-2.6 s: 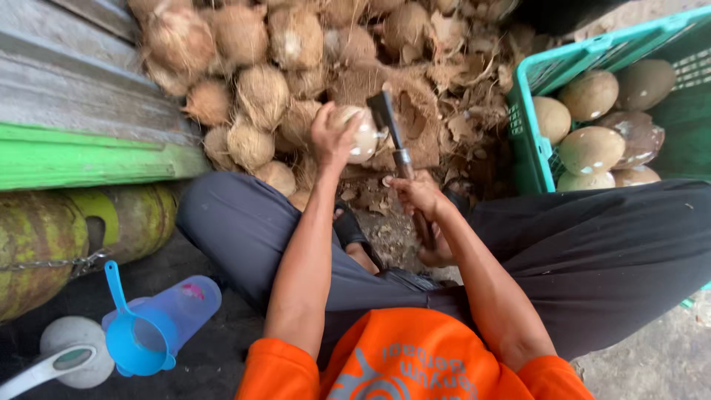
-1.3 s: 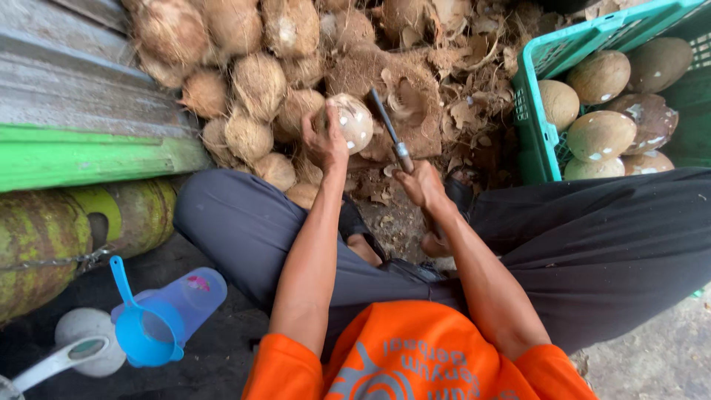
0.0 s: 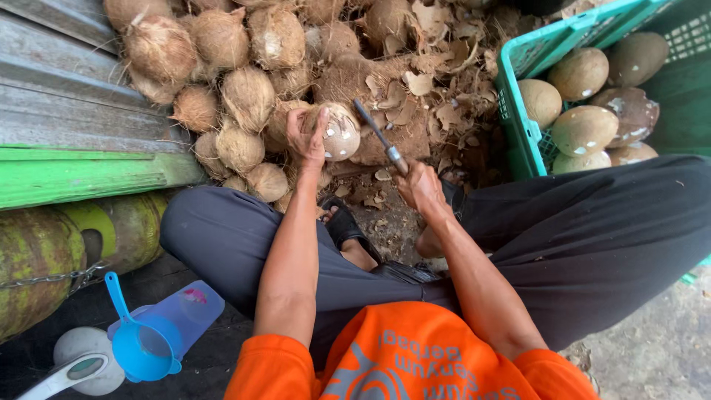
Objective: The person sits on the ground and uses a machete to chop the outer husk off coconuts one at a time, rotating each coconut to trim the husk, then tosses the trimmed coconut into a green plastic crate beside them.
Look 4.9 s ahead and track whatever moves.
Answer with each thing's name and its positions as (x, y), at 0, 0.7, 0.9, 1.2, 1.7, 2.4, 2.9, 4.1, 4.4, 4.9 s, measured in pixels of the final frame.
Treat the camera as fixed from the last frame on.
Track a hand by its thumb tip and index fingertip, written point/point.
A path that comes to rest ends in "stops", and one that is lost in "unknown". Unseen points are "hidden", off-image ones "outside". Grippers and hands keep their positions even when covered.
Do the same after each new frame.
machete with wooden handle: (391, 151) (408, 126) (397, 138) (412, 136) (408, 137) (393, 145) (401, 140) (391, 154) (393, 146) (398, 153)
pale partly shelled coconut: (333, 132) (357, 119) (357, 122) (357, 121) (356, 123) (348, 129) (349, 131) (350, 141) (348, 139) (340, 139)
left hand: (322, 107)/(311, 108) (344, 91)/(345, 94) (347, 96)/(348, 94) (345, 90)/(343, 91) (340, 92)/(337, 92) (337, 99)/(331, 99) (337, 103)/(343, 102) (337, 111)/(330, 111) (330, 114)/(329, 115) (319, 117)/(307, 124)
right hand: (394, 171)/(404, 177) (396, 154)/(403, 169) (390, 162)/(394, 174) (394, 148)/(402, 166) (400, 163)/(409, 167) (386, 168)/(406, 183) (389, 170)/(400, 181) (387, 178)/(395, 187) stops

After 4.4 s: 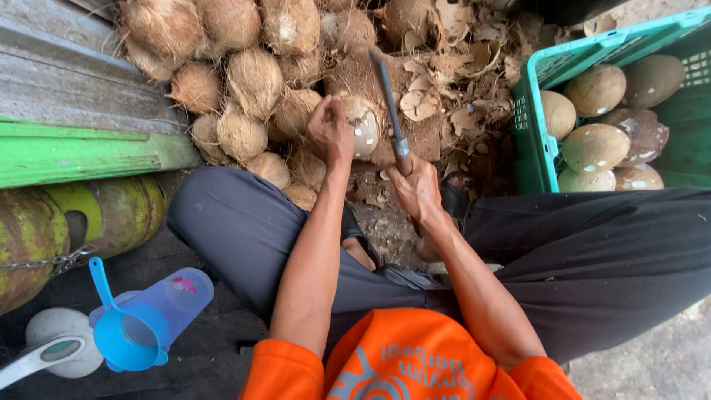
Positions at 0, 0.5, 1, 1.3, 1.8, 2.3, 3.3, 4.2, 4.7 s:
machete with wooden handle: (399, 138) (401, 145) (392, 145) (415, 132) (389, 145) (384, 147) (399, 150) (407, 135) (403, 150)
left hand: (336, 98)/(334, 99) (324, 101)/(309, 107) (329, 89)/(339, 102) (328, 92)/(333, 101) (328, 94)/(333, 103) (329, 96)/(334, 96) (335, 102)/(341, 107) (331, 106)/(333, 111) (338, 101)/(332, 104)
right hand: (388, 169)/(399, 180) (391, 172)/(402, 177) (381, 164)/(399, 183) (395, 152)/(400, 168) (378, 167)/(389, 183) (381, 167)/(397, 183) (389, 172)/(397, 185) (394, 166)/(399, 177) (391, 166)/(394, 179)

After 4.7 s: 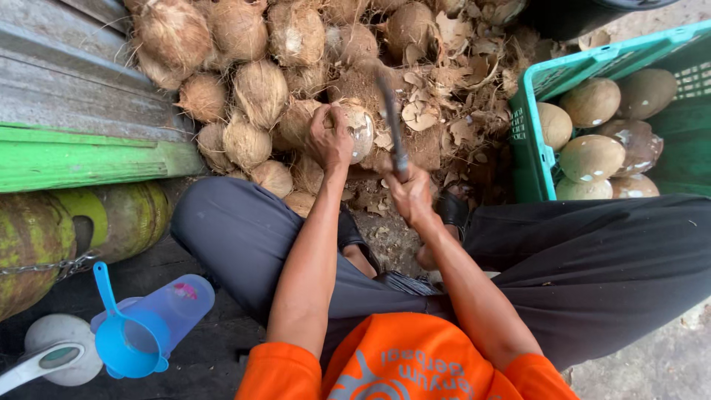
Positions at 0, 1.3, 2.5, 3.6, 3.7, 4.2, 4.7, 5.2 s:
machete with wooden handle: (399, 152) (391, 162) (416, 140) (394, 158) (396, 153) (400, 148) (407, 146) (386, 163)
left hand: (335, 104)/(330, 108) (324, 114)/(321, 115) (360, 122)/(320, 127) (338, 106)/(338, 110) (337, 106)/(337, 112) (336, 107)/(335, 107) (336, 111)/(339, 116) (337, 114)/(335, 113)
right hand: (387, 167)/(390, 180) (381, 181)/(390, 196) (406, 166)/(414, 179) (380, 180)/(398, 196) (383, 177)/(397, 193) (386, 176)/(384, 178) (389, 168)/(395, 184) (376, 183)/(384, 191)

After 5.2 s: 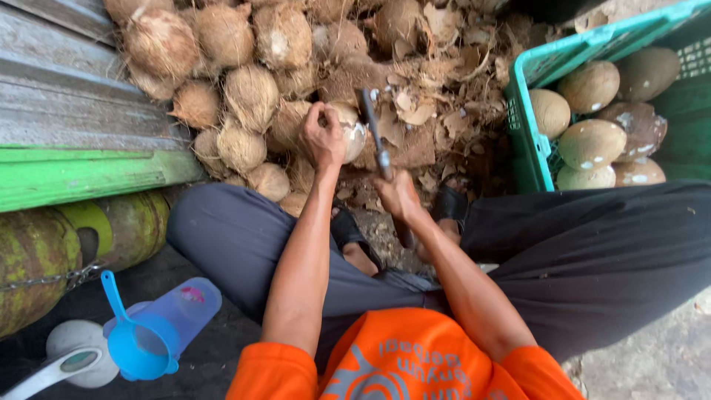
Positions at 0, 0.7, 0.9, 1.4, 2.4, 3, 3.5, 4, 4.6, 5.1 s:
machete with wooden handle: (381, 156) (384, 155) (401, 133) (388, 148) (403, 148) (388, 157) (412, 138) (416, 140) (404, 150) (390, 156)
pale partly shelled coconut: (340, 133) (338, 130) (337, 130) (340, 128) (349, 137) (340, 136) (345, 140) (352, 136) stops
left hand: (328, 108)/(327, 108) (329, 101)/(329, 109) (338, 97)/(318, 98) (362, 117)/(315, 93) (343, 113)/(329, 116) (330, 118)/(314, 130) (325, 113)/(328, 121) (339, 108)/(343, 119) (345, 110)/(349, 113) (341, 118)/(346, 121)
right hand: (371, 176)/(381, 184) (373, 177)/(384, 191) (385, 159)/(394, 172) (377, 172)/(385, 184) (394, 169)/(400, 176) (384, 184)/(398, 195) (406, 164)/(420, 180) (398, 167)/(401, 179) (390, 170)/(398, 177) (386, 179)/(401, 194)

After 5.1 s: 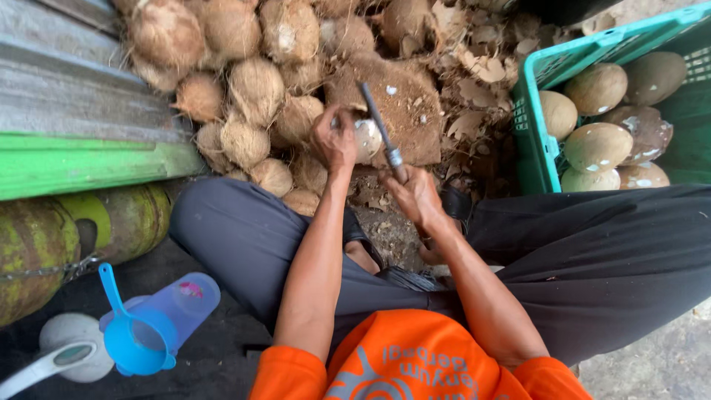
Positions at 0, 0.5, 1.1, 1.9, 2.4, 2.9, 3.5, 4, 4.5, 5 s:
machete with wooden handle: (390, 151) (402, 147) (408, 140) (401, 151) (404, 150) (410, 149) (402, 146) (391, 157) (412, 133) (403, 149)
left hand: (341, 111)/(346, 114) (351, 108)/(356, 113) (339, 113)/(343, 114) (329, 111)/(336, 115) (333, 104)/(332, 107) (327, 106)/(339, 112) (320, 109)/(333, 125) (325, 104)/(329, 121) (352, 119)/(328, 111) (353, 110)/(334, 118)
right hand: (385, 174)/(400, 190) (392, 168)/(403, 186) (393, 168)/(399, 181) (392, 171)/(404, 186) (395, 169)/(407, 185) (398, 166)/(406, 183) (391, 168)/(399, 183) (382, 180)/(390, 192) (399, 161)/(410, 166) (396, 173)/(403, 173)

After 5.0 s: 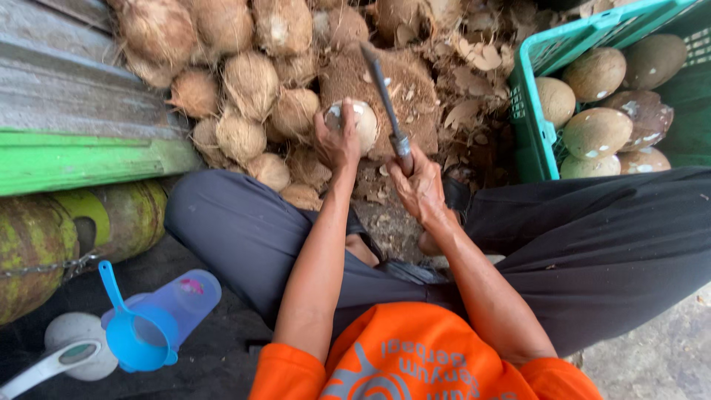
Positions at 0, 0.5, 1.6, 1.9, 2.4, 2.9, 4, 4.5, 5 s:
left hand: (347, 99)/(328, 109) (348, 98)/(336, 107) (342, 91)/(342, 100) (341, 89)/(338, 92) (348, 93)/(341, 95) (353, 96)/(342, 97) (353, 103)/(339, 94) (349, 93)/(339, 98) (355, 106)/(347, 96)
right hand: (392, 163)/(400, 163) (400, 156)/(405, 164) (395, 159)/(403, 171) (394, 162)/(405, 169) (394, 165)/(405, 176) (400, 159)/(403, 170) (400, 157)/(404, 167) (396, 158)/(397, 164) (407, 158)/(414, 166)

